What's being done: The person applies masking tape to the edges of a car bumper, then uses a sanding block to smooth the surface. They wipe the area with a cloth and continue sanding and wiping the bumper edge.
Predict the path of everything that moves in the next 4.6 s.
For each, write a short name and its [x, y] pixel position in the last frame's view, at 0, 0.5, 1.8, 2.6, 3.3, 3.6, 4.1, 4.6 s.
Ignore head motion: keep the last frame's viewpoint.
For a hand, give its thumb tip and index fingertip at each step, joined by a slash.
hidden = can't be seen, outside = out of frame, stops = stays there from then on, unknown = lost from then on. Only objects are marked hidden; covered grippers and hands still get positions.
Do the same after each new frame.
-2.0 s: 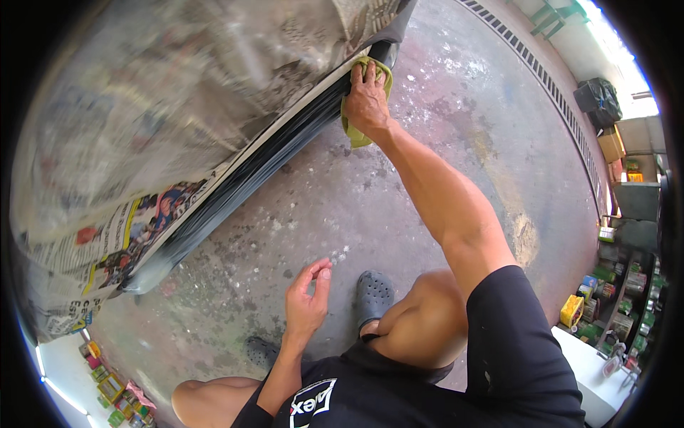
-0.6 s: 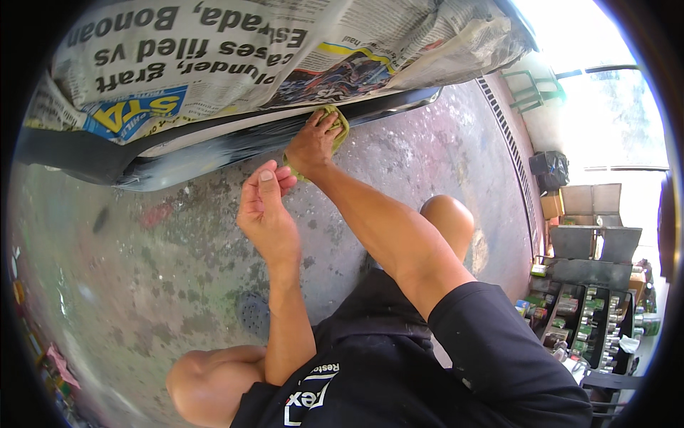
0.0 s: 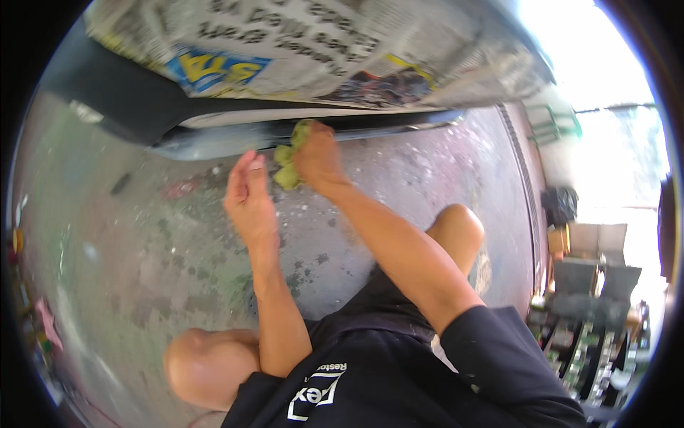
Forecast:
green cloth: [292, 155] [274, 191] [192, 145] [291, 142] [383, 146] [405, 183] [238, 177] [170, 156]
left hand: [265, 162]/[258, 151] [250, 189]/[251, 171] [224, 143]/[202, 138] [332, 143]/[314, 132] [375, 142]/[373, 137] [371, 158]/[360, 155] [217, 171]/[220, 161] [173, 133]/[156, 139]
right hand: [299, 149]/[312, 128] [293, 150]/[300, 147] [373, 243]/[366, 212] [418, 246]/[414, 215] [439, 184]/[435, 175] [430, 164]/[415, 172] [362, 196]/[358, 175] [347, 213]/[346, 192]

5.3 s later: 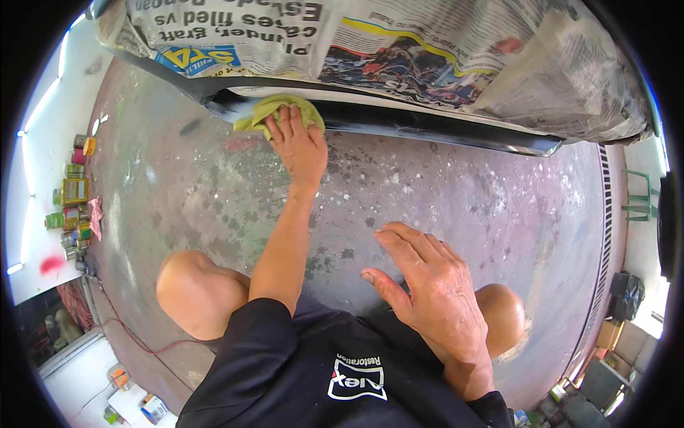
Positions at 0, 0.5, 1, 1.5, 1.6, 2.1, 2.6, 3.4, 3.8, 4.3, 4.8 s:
green cloth: [281, 113] [280, 112] [398, 126] [388, 125] [408, 122] [511, 135] [533, 135] [415, 126] [323, 109] [265, 101] [234, 111]
left hand: [312, 124]/[296, 105] [305, 121]/[294, 103] [432, 145]/[432, 121] [396, 143]/[409, 118] [412, 146]/[428, 123] [514, 156]/[527, 141] [544, 155]/[554, 137] [412, 151]/[431, 128] [326, 142]/[341, 113] [277, 135]/[281, 105] [243, 112]/[233, 87]
right hand: [376, 275]/[388, 236] [398, 282]/[413, 242] [411, 287]/[426, 250] [409, 299]/[419, 262] [421, 299]/[429, 265] [455, 313]/[466, 282] [500, 292]/[503, 277] [438, 275]/[453, 256] [394, 242]/[410, 229] [376, 226]/[391, 217] [372, 237]/[387, 225]

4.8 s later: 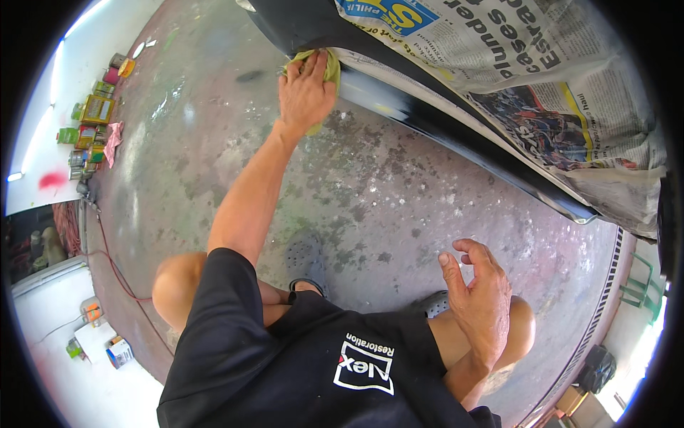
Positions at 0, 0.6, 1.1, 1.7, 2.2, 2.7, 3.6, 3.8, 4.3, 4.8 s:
green cloth: [316, 77] [311, 73] [310, 72] [469, 152] [553, 199] [569, 214] [499, 180] [455, 159] [377, 113] [309, 105]
left hand: [326, 82]/[323, 52] [329, 83]/[310, 58] [328, 84]/[311, 61] [461, 172]/[484, 155] [544, 209]/[563, 201] [576, 213]/[591, 199] [486, 182]/[511, 175] [439, 161]/[467, 149] [364, 127]/[387, 107] [299, 111]/[297, 96]
right hand: [448, 258]/[461, 250] [449, 264]/[463, 252] [451, 264]/[463, 251] [442, 317]/[458, 297] [503, 338]/[510, 323] [542, 336]/[538, 327] [519, 319]/[532, 305] [499, 305]/[513, 289] [458, 234]/[462, 227] [400, 184]/[405, 186]

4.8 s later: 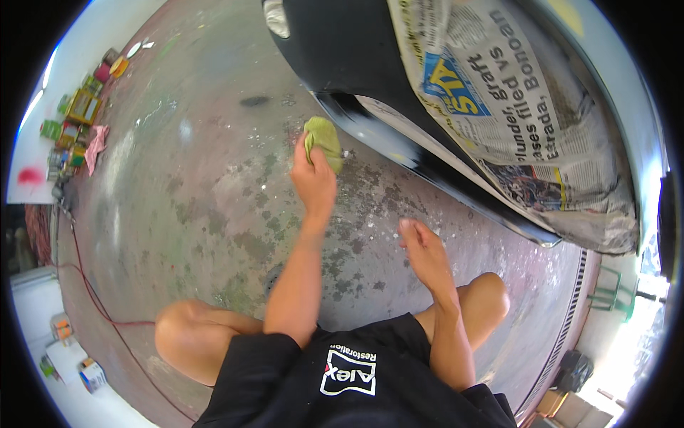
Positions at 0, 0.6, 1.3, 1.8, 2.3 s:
green cloth: [323, 144] [344, 193] [364, 135] [413, 236] [365, 194]
left hand: [314, 150]/[311, 133] [331, 173]/[339, 168] [375, 152]/[367, 123] [425, 203]/[436, 221] [360, 148]/[386, 165]
right hand: [406, 223]/[404, 223] [361, 196]/[375, 187] [430, 237]/[441, 232] [480, 274]/[490, 265] [488, 311]/[494, 299]

